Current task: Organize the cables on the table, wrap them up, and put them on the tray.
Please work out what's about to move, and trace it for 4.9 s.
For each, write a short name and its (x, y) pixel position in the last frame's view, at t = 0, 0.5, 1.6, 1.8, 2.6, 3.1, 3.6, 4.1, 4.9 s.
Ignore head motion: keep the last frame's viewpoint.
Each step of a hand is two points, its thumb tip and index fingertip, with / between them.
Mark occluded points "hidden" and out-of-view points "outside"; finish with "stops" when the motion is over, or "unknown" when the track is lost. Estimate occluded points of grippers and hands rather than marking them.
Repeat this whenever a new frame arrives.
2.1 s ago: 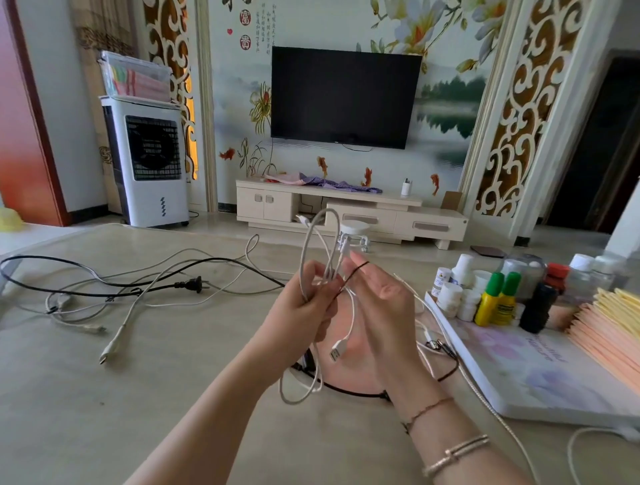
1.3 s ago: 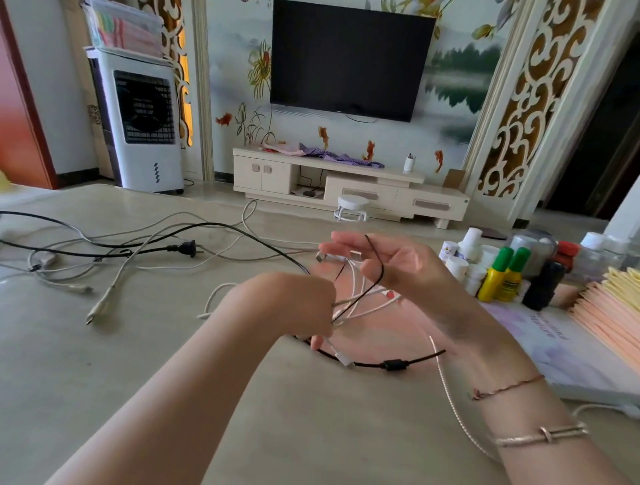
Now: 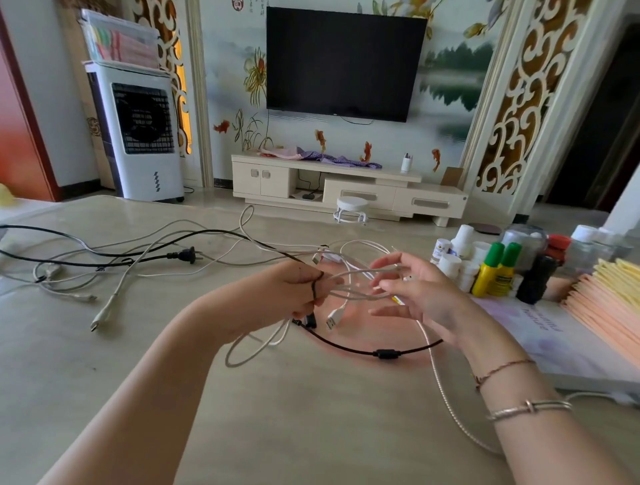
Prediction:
white cable with black tie: (332, 288) (334, 286) (343, 280) (336, 285) (448, 280) (477, 312) (478, 313) (513, 315) (513, 315)
white USB cable: (235, 263) (235, 263) (235, 263) (235, 263) (235, 263) (235, 263) (235, 263) (235, 263) (362, 305)
left hand: (336, 282)/(320, 303) (350, 289)/(351, 300) (297, 260)/(298, 270) (290, 258)/(275, 258) (419, 270)/(427, 266) (464, 294)/(466, 308) (481, 317)/(468, 291) (401, 296)/(423, 274) (354, 318)/(353, 318)
right hand: (378, 286)/(368, 273) (351, 290)/(339, 288) (376, 300)/(395, 295) (376, 308)/(378, 304) (527, 283)/(521, 289) (544, 305)/(551, 296) (523, 322)/(523, 305) (484, 302)/(461, 289) (363, 310)/(346, 290)

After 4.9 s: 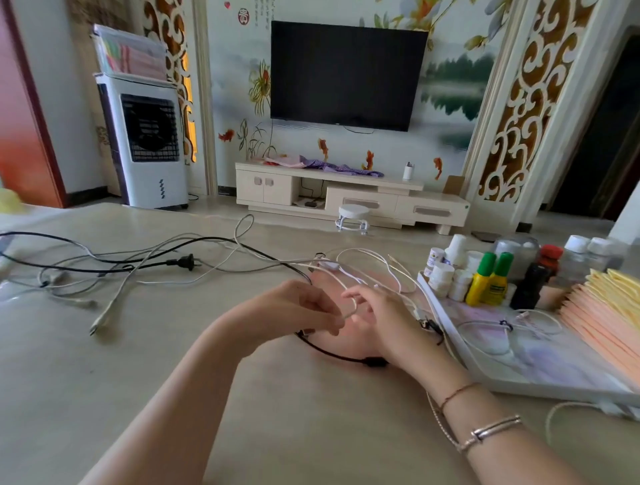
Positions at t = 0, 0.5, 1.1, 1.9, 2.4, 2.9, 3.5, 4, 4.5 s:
white USB cable: (350, 312) (354, 302) (354, 256) (204, 238) (156, 257) (239, 292) (292, 288) (234, 303) (194, 296)
left hand: (343, 325)/(343, 325) (327, 298)/(354, 289) (338, 309)/(345, 267) (206, 234)/(218, 251) (150, 260)/(166, 271) (230, 300)/(237, 286) (301, 290)/(308, 280) (241, 293)/(258, 288) (197, 278)/(209, 278)
right hand: (355, 317)/(338, 298) (354, 318)/(376, 324) (375, 261)/(384, 299) (339, 299)/(321, 309) (213, 295)/(236, 301) (302, 281)/(300, 283) (323, 304)/(335, 308) (323, 298)/(304, 283) (219, 285)/(215, 283)

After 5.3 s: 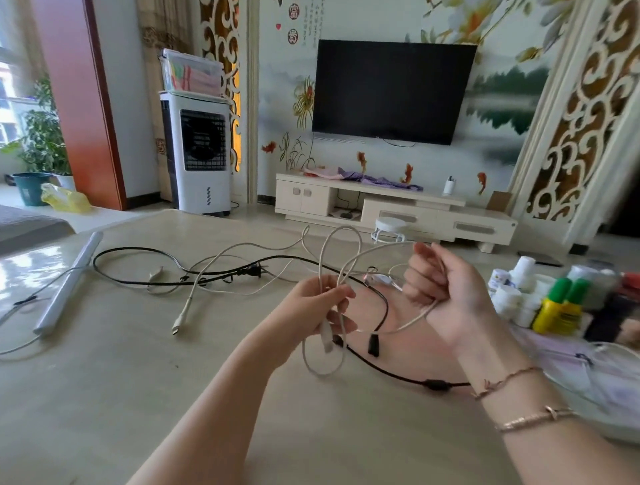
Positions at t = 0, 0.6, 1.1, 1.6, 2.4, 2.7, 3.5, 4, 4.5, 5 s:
white USB cable: (338, 280) (384, 289) (398, 279) (328, 252) (344, 273) (379, 289) outside outside (618, 383) outside
left hand: (351, 284)/(353, 297) (368, 267)/(378, 294) (411, 315)/(405, 300) (339, 246)/(349, 241) (352, 253)/(357, 259) (387, 278)/(390, 285) (586, 356)/(580, 326) (624, 398)/(582, 334) (604, 387)/(554, 333) (579, 342)/(560, 313)
right hand: (423, 243)/(416, 249) (420, 276)/(396, 279) (421, 259)/(420, 255) (380, 286)/(365, 304) (383, 299)/(394, 290) (411, 288)/(416, 298) outside/(637, 353) outside (622, 363)/(621, 339) outside/(639, 314)

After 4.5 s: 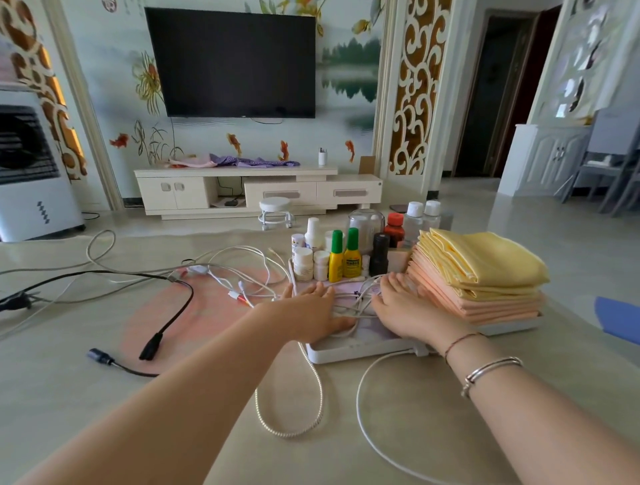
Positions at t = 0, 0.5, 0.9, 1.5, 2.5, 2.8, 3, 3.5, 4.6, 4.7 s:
white tube light with cord: hidden hidden hidden outside outside outside outside (126, 344) (17, 409) outside
left hand: (355, 317)/(334, 280) (329, 286)/(327, 263) (196, 325)/(217, 296) outside outside outside outside outside (38, 382)/(54, 376) (37, 367)/(47, 375)
right hand: (375, 291)/(383, 270) (374, 278)/(373, 249) (262, 308)/(250, 284) outside outside outside (75, 370)/(64, 377) (245, 340)/(231, 351) (73, 431)/(70, 443) (60, 404)/(59, 398)

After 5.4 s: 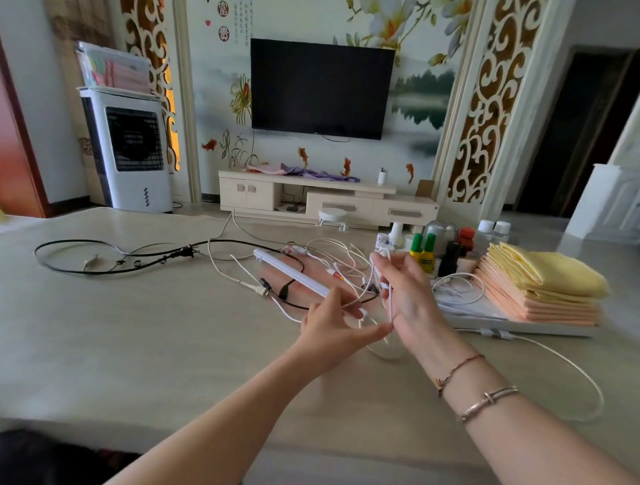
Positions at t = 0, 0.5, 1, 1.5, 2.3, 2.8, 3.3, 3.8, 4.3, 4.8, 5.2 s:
white tube light with cord: (305, 281) (306, 277) (255, 285) (279, 276) (266, 312) (278, 315) (270, 311) (274, 314) (264, 309) (259, 306) (259, 306)
left hand: (392, 328)/(361, 306) (370, 301)/(379, 311) (231, 281)/(231, 280) (161, 262)/(153, 281) (159, 263)/(149, 283) (174, 264)/(168, 283) (189, 241)/(197, 254) (190, 261)/(182, 274) (167, 265)/(165, 277) (190, 237)/(189, 256) (215, 258)/(218, 267)
right hand: (371, 254)/(385, 264) (402, 254)/(401, 257) (297, 257)/(280, 253) (220, 283)/(222, 286) (248, 292)/(256, 298) (248, 307)/(259, 305) (228, 278)/(233, 271) (242, 273)/(240, 262) (216, 249)/(216, 269) (215, 219)/(211, 225) (216, 225)/(224, 219)

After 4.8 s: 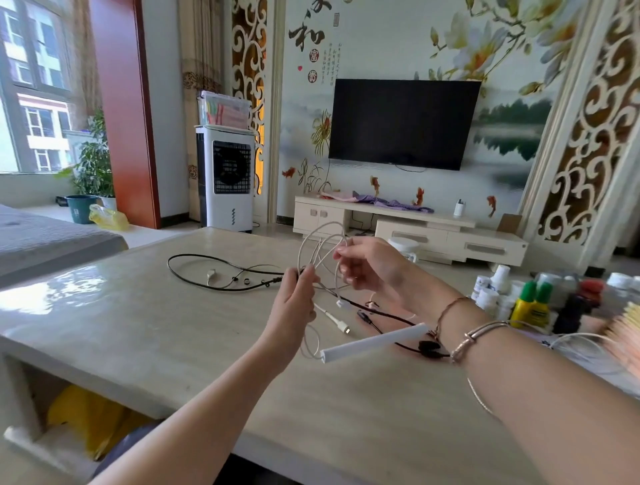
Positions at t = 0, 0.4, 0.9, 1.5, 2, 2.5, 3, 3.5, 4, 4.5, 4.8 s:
white tube light with cord: (375, 343) (373, 343) (371, 342) (352, 345) (353, 352) (352, 353) (357, 353) (363, 350) (362, 350) (364, 350) (353, 353)
left hand: (316, 269)/(314, 286) (331, 289)/(335, 299) (322, 275)/(327, 296) (269, 275)/(267, 290) (284, 286)/(287, 299) (299, 289)/(299, 303) (300, 279)/(296, 297) (291, 282)/(297, 297) (309, 285)/(322, 285) (315, 287)/(321, 292) (307, 292)/(313, 296)
right hand: (337, 254)/(336, 260) (339, 260)/(347, 255) (351, 244)/(354, 244) (339, 320)/(336, 321) (339, 299)/(311, 305) (310, 311)/(320, 296) (331, 309)/(332, 307) (326, 253)/(329, 273) (326, 240)/(318, 240) (337, 246)/(328, 275) (347, 315)/(347, 334)

